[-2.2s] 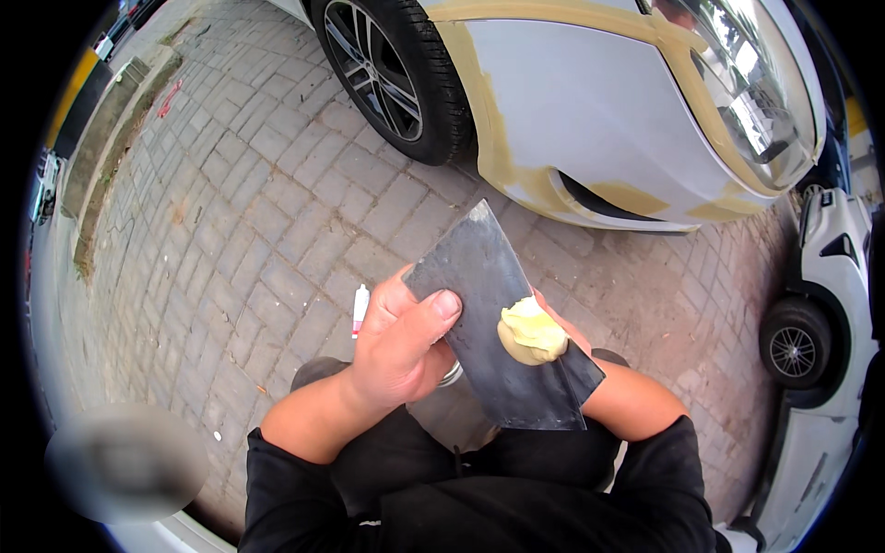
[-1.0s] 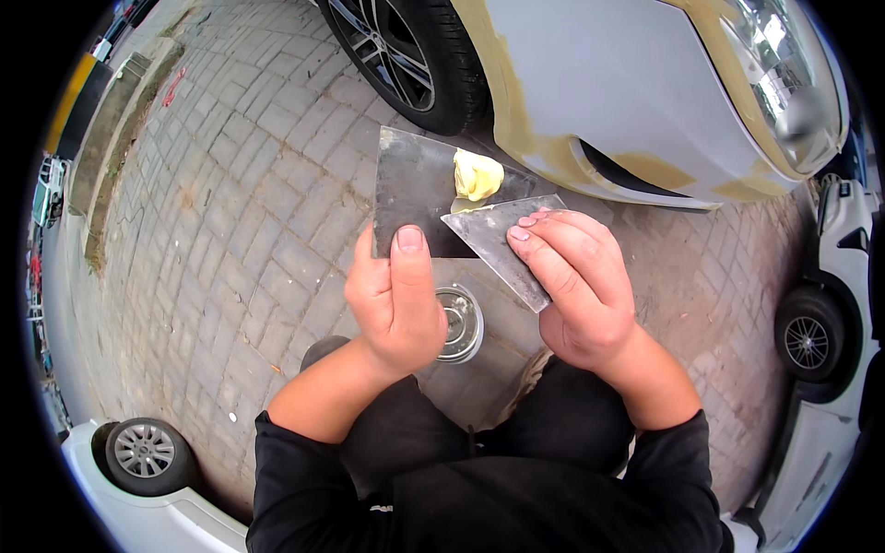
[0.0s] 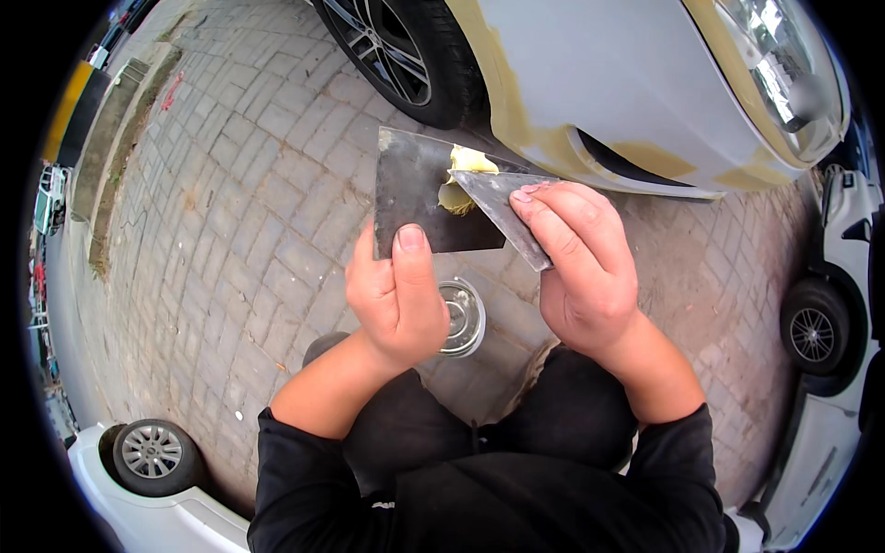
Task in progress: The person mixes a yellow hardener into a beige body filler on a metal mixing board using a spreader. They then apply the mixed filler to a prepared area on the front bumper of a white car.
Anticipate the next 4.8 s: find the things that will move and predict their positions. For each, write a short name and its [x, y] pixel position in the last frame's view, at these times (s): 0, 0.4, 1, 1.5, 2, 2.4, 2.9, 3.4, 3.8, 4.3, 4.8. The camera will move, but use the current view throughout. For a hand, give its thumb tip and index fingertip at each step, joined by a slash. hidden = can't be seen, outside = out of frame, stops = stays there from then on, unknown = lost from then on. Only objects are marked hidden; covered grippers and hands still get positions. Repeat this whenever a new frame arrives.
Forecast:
large metal mixing board: [437, 191] [440, 193] [439, 186] [440, 194] [440, 194] [441, 210] [471, 304] [398, 178] [446, 206] [490, 219] [531, 249]
small metal spreader: [506, 207] [510, 208] [485, 218] [493, 214] [496, 208] [486, 299] [531, 343] [589, 205] [542, 217] [572, 196] [667, 233]
left hand: [405, 234]/[431, 224] [414, 236]/[438, 242] [417, 230]/[444, 219] [414, 232]/[445, 228] [409, 231]/[432, 222] [384, 215]/[432, 192] [406, 240]/[484, 222] [314, 228]/[344, 159] [421, 261]/[431, 210] [474, 257]/[483, 231] [461, 229]/[507, 202]
right hand: [542, 246]/[516, 206] [533, 247]/[526, 198] [527, 254]/[509, 209] [533, 252]/[520, 202] [534, 252]/[519, 199] [518, 321]/[497, 305] [519, 338]/[519, 349] [620, 222]/[610, 178] [565, 216]/[544, 193] [610, 204]/[593, 178] [613, 269]/[631, 190]

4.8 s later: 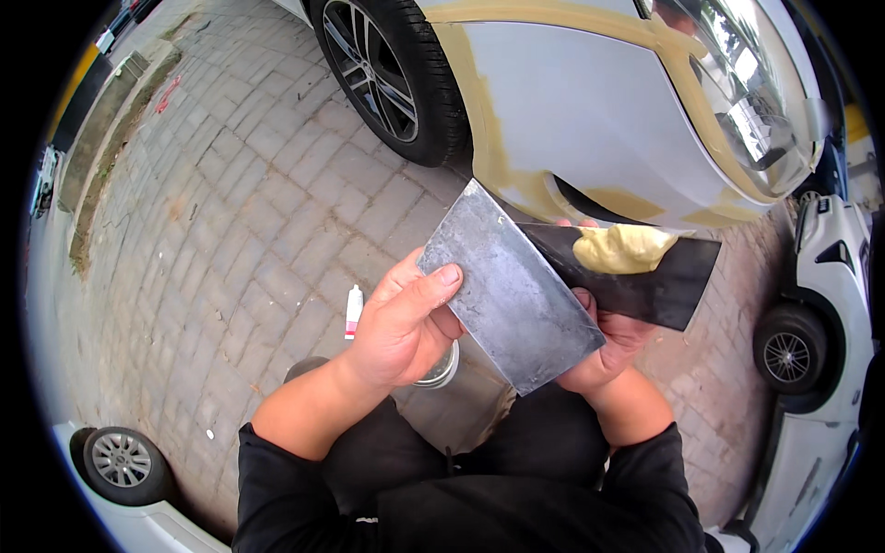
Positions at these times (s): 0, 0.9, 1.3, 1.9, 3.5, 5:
large metal mixing board: [506, 288] [454, 253] [430, 234] [429, 238] [431, 241] [441, 269]
small metal spreader: [629, 274] [616, 218] [480, 278] [493, 276] [488, 245] [520, 271]
left hand: [445, 267]/[486, 244] [389, 254]/[422, 244] [397, 277]/[422, 283] [404, 286]/[422, 284] [405, 273]/[423, 271] [427, 316]/[434, 266]
right hand: [580, 305]/[598, 236] [609, 246]/[616, 217] [497, 314]/[487, 276] [503, 315]/[497, 273] [503, 289]/[491, 249] [541, 265]/[524, 237]

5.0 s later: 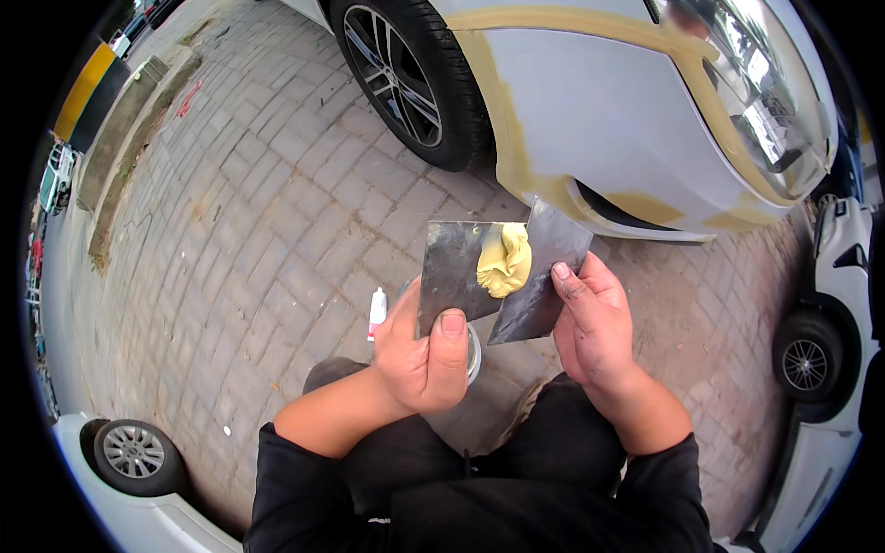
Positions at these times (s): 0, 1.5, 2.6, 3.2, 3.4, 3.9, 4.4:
large metal mixing board: [467, 270] [540, 328] [455, 236] [454, 232] [455, 236] [451, 231] [460, 241]
small metal spreader: [543, 274] [616, 363] [499, 281] [510, 263] [515, 255] [515, 249] [509, 240]
left hand: [453, 315]/[460, 266] [487, 309]/[527, 279] [423, 278]/[446, 279] [431, 276]/[448, 272] [432, 273]/[449, 263] [431, 270]/[446, 263] [435, 270]/[456, 269]
right hand: [564, 268]/[547, 240] [531, 320]/[518, 279] [537, 307]/[520, 269] [526, 302]/[519, 258] [524, 298]/[517, 255] [529, 291]/[520, 246] [531, 286]/[518, 243]

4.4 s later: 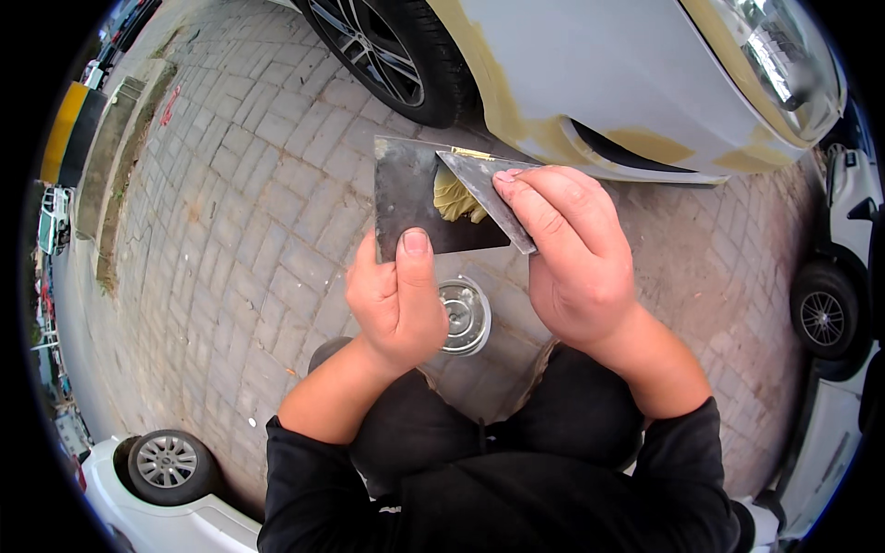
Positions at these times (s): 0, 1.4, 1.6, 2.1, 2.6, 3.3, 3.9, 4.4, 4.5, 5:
large metal mixing board: [437, 196] [460, 327] [425, 246] [439, 226] [502, 221] [506, 288] [393, 181] [327, 192] [313, 197] [269, 220]
small metal spreader: [492, 189] [556, 316] [595, 191] [541, 213] [580, 182] [627, 373] [498, 268] [457, 311] stops
left hand: [411, 232]/[438, 228] [361, 270]/[448, 227] [315, 240]/[370, 181] [424, 275]/[430, 225] [485, 259]/[493, 239] [447, 268]/[502, 226] [274, 173]/[304, 135] [235, 186]/[264, 139] [230, 197]/[257, 152] [222, 223]/[239, 194]
right hand: [526, 240]/[501, 190] [519, 338]/[522, 331] [601, 233]/[610, 189] [563, 211]/[539, 179] [618, 184]/[599, 146] [545, 336]/[530, 260] [500, 247]/[488, 231] [465, 293]/[464, 285] [447, 277]/[448, 268] [421, 267]/[417, 263]

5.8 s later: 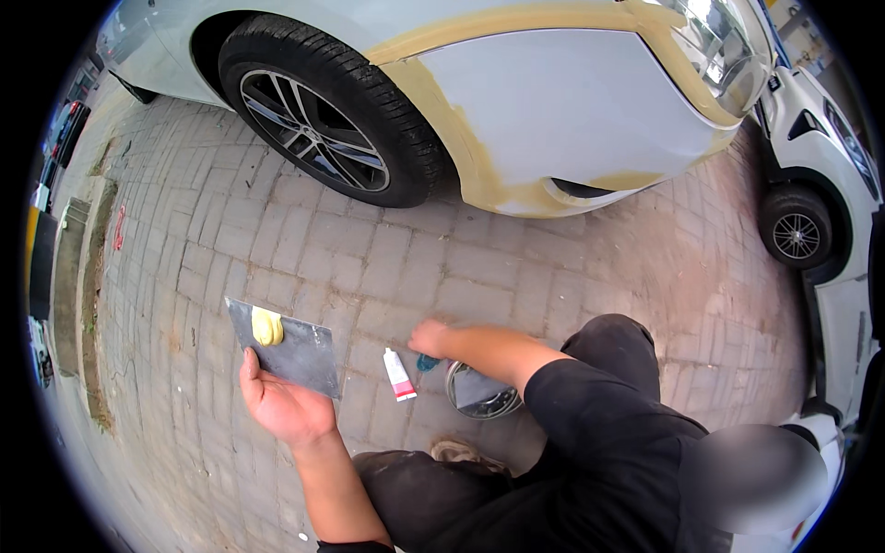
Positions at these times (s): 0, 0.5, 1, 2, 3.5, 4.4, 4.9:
large metal mixing board: [286, 348] [343, 284] [430, 258] [494, 278] [408, 280] [426, 279] [422, 283]
teal plastic spreader: [427, 361] [474, 293] [611, 235] [726, 353] [739, 167] [756, 190] [740, 147]
left hand: [245, 356]/[254, 324] [294, 293]/[309, 260] [380, 288]/[392, 259] [470, 313]/[482, 304] [373, 294]/[374, 276] [389, 291]/[391, 279] [385, 293]/[389, 278]
right hand: [424, 350]/[423, 347] [443, 322]/[437, 300] [580, 233]/[573, 200] [576, 305]/[575, 290] [724, 156]/[723, 149] [695, 172]/[700, 160] [731, 140]/[729, 134]

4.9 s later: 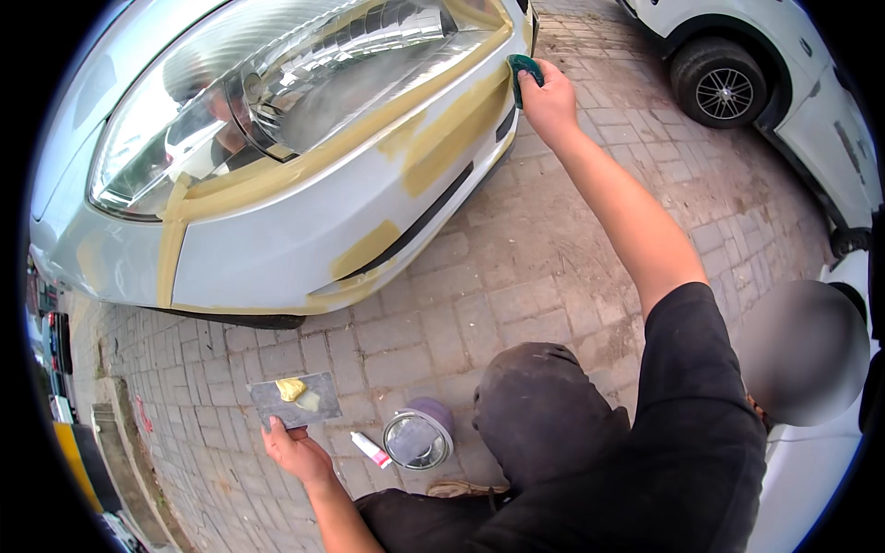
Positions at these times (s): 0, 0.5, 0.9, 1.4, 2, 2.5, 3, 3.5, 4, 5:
large metal mixing board: [295, 401] [297, 398] [296, 402] [296, 402] [300, 401] [297, 405] [303, 424] [307, 426] [271, 421] [277, 419]
teal plastic spreader: [524, 77] [465, 145] [483, 161] [520, 96] [427, 198] [324, 371] [325, 431] [329, 438] [472, 183] [453, 130]
left hand: [270, 420]/[272, 408] [272, 416]/[276, 407] [271, 421]/[274, 408] [272, 421]/[274, 409] [274, 419]/[278, 408] [275, 437]/[276, 415] [313, 455]/[305, 433] [323, 452]/[307, 433] [260, 456]/[262, 436] [266, 451]/[269, 432]
right hand: [523, 73]/[523, 65] [463, 145]/[460, 130] [483, 159]/[478, 143] [520, 91]/[517, 81] [424, 205]/[419, 186] [341, 372]/[313, 364] [349, 430]/[318, 418] [354, 439]/[323, 426] [462, 181]/[458, 169] [446, 136]/[449, 122]

